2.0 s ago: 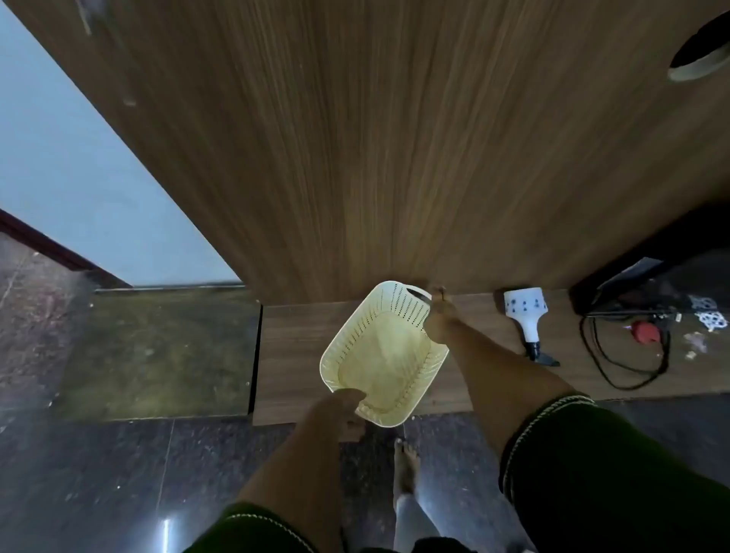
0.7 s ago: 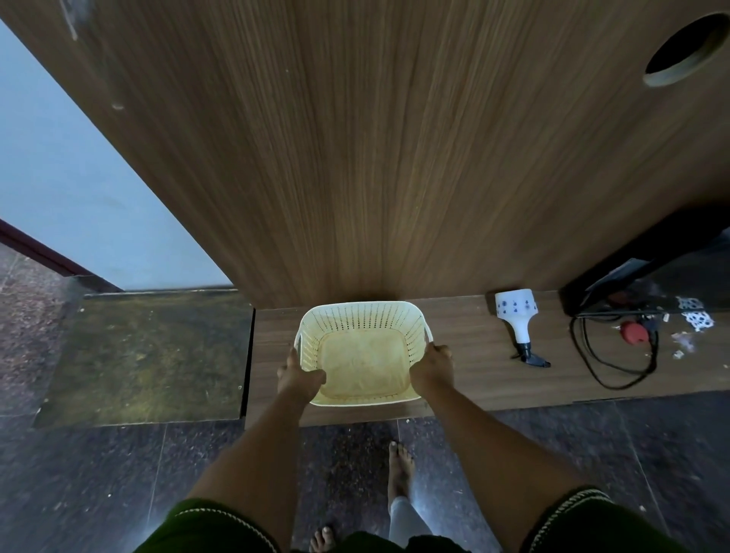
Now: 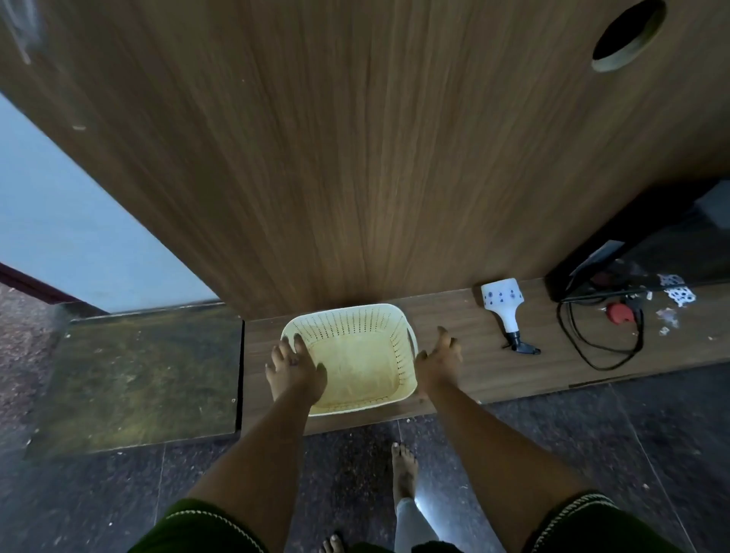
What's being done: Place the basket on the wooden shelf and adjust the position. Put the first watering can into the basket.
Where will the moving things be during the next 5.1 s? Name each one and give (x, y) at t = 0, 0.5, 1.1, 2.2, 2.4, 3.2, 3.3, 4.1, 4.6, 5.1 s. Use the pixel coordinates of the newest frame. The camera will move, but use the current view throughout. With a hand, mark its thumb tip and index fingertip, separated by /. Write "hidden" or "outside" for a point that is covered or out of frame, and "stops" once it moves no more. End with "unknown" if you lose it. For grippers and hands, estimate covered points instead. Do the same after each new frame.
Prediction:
white spray bottle with black trigger: (505, 307) (505, 307) (511, 307) (374, 312) (325, 336) (318, 348) stops
left hand: (321, 363)/(294, 335) (447, 320)/(428, 290) (507, 302)/(506, 271) (365, 316)/(329, 293) (307, 341)/(291, 329) (291, 359)/(283, 346) (295, 360)/(286, 345) (310, 342)/(306, 324) (303, 344)/(301, 328) (305, 347)/(302, 325)
right hand: (427, 354)/(440, 327) (529, 372)/(553, 359) (526, 345)/(523, 345) (417, 312)/(432, 307) (363, 327)/(371, 301) (324, 333)/(338, 328) (318, 337)/(335, 337) (328, 324)/(321, 333) (321, 332)/(317, 334) (331, 323)/(337, 321)

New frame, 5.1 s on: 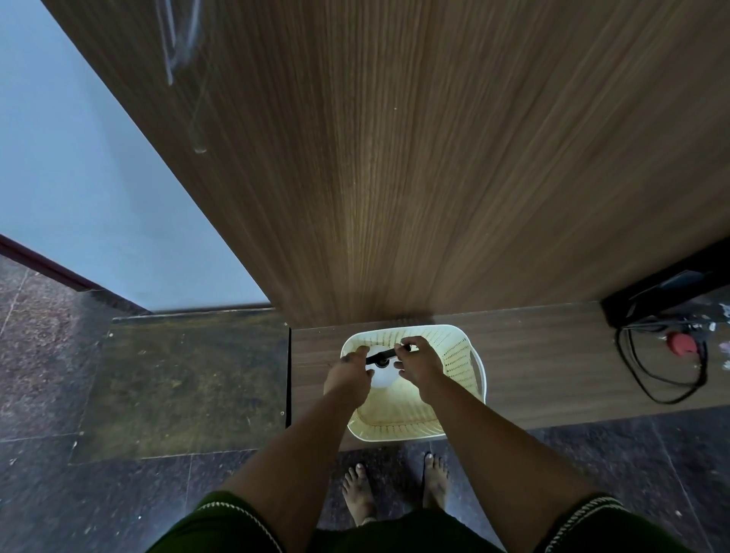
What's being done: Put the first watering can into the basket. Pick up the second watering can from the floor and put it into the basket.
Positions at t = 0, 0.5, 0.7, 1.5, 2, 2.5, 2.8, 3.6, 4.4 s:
left hand: (371, 369)/(364, 345) (365, 365)/(358, 346) (363, 360)/(355, 344) (293, 411)/(273, 398) outside outside outside outside outside
right hand: (397, 346)/(401, 343) (397, 346)/(398, 347) (399, 345)/(402, 348) (350, 351)/(353, 345) outside outside outside outside outside

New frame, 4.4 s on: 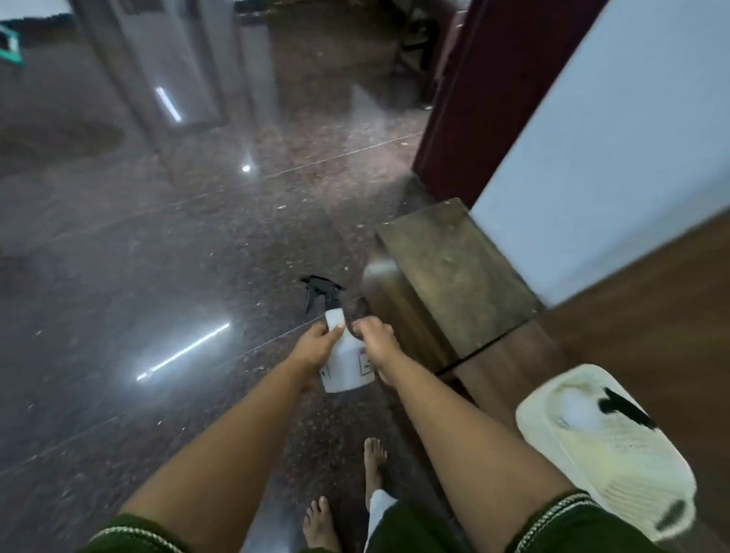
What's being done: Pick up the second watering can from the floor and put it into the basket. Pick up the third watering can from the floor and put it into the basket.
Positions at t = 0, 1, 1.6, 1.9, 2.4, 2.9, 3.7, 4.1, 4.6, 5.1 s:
white spray bottle with black trigger: (591, 408) (591, 408) (591, 408) (591, 408) (595, 415) (598, 421) (607, 419) (599, 412) (599, 412) hidden
white spray bottle with black trigger: (343, 351) (656, 452) (682, 486) (667, 470) (626, 470) (616, 461) (621, 461) (612, 458) (612, 458) hidden
left hand: (344, 323)/(342, 331) outside/(718, 457) outside (709, 458)/(702, 450) (655, 439)/(664, 436) (646, 411)/(660, 424) (667, 410)/(680, 421) (679, 380)/(665, 378) (632, 306)/(605, 263) (344, 326)/(295, 292)
right hand: (353, 323)/(350, 329) outside outside outside (707, 504)/(700, 489) (702, 497)/(695, 483) (704, 469)/(722, 475) (723, 438)/outside (691, 336)/(708, 321) (431, 295)/(442, 262)

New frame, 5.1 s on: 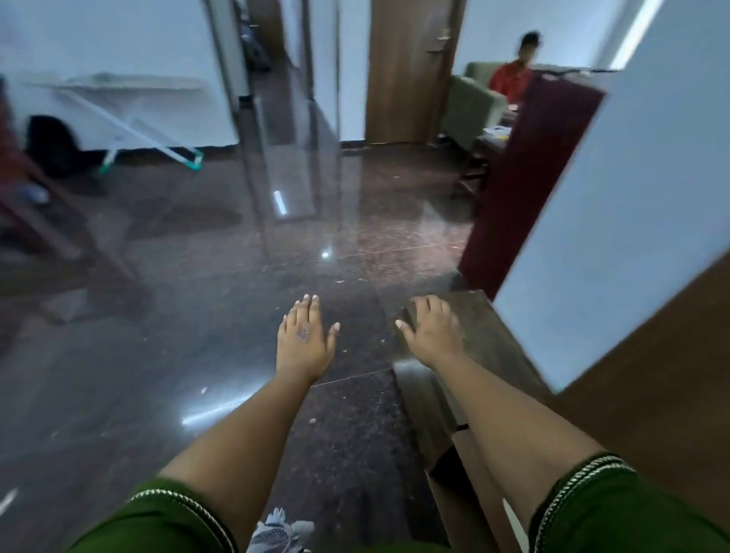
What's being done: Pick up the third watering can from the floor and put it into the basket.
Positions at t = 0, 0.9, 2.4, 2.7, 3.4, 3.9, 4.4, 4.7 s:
white spray bottle with black trigger: hidden outside outside outside outside (96, 374) (325, 332) (469, 392)
left hand: (336, 324)/(313, 300) outside outside outside outside (93, 372)/(78, 397) (324, 328)/(301, 338) (467, 390)/(433, 369)
right hand: (399, 320)/(414, 303) (9, 470)/(18, 448) outside outside (23, 453)/(24, 454) (176, 342)/(180, 343) (378, 334)/(375, 337) (522, 397)/(522, 403)

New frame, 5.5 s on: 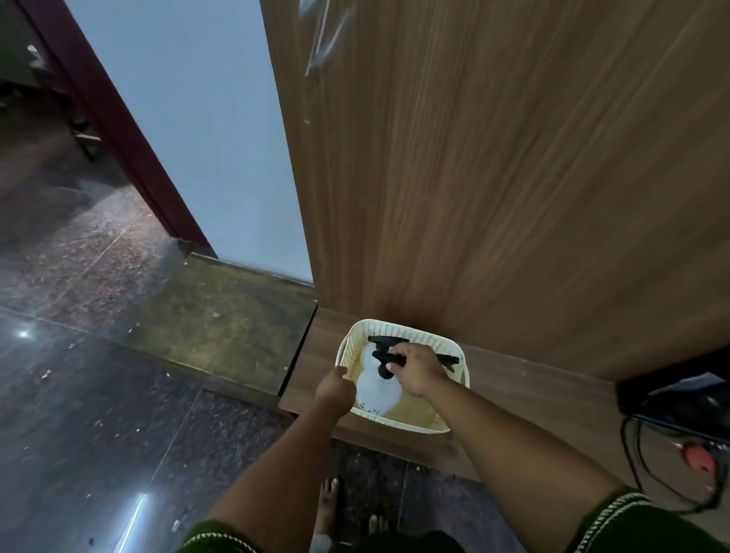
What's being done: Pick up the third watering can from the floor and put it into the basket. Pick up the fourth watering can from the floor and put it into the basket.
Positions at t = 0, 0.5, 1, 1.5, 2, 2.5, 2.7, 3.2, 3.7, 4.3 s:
white spray bottle with black trigger: (379, 385) (364, 391) (369, 392) (370, 395) (367, 390) (374, 394) (374, 394) (374, 394) (374, 394) hidden
left hand: (347, 383)/(343, 370) (338, 374)/(338, 364) (352, 372)/(355, 356) (390, 333)/(395, 312) (378, 331)/(384, 333) (378, 336)/(385, 323) (382, 342)/(387, 322) (425, 362)/(422, 332) (489, 524)/(499, 484) outside
right hand: (388, 362)/(391, 352) (369, 382)/(367, 380) (373, 381)/(371, 381) (384, 384)/(381, 381) (384, 382)/(380, 377) (375, 373)/(385, 356) (391, 357)/(402, 351) (463, 398)/(478, 396) outside outside

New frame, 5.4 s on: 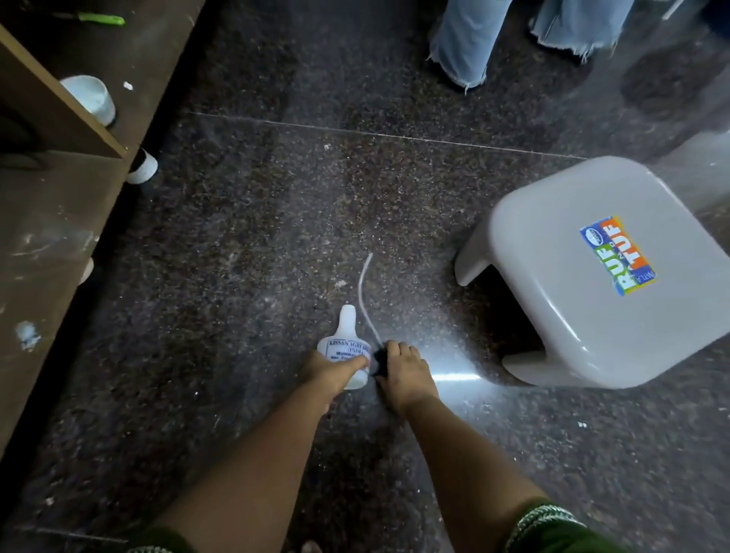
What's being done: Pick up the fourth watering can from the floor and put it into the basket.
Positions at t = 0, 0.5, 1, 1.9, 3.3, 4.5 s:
white spray bottle body: (344, 351) (251, 353) (70, 391) (24, 407) (43, 452) outside
black spray head with tube: (382, 359) (406, 379) (453, 544) (475, 460) (319, 363) (169, 356)
left hand: (370, 356)/(341, 356) (291, 405)/(220, 347) (118, 478)/(20, 367) (60, 506)/outside outside outside
right hand: (382, 371)/(386, 349) (367, 341)/(383, 356) (375, 497)/(382, 504) (369, 395)/(380, 437) (225, 412)/(288, 353) (132, 164)/(133, 206)

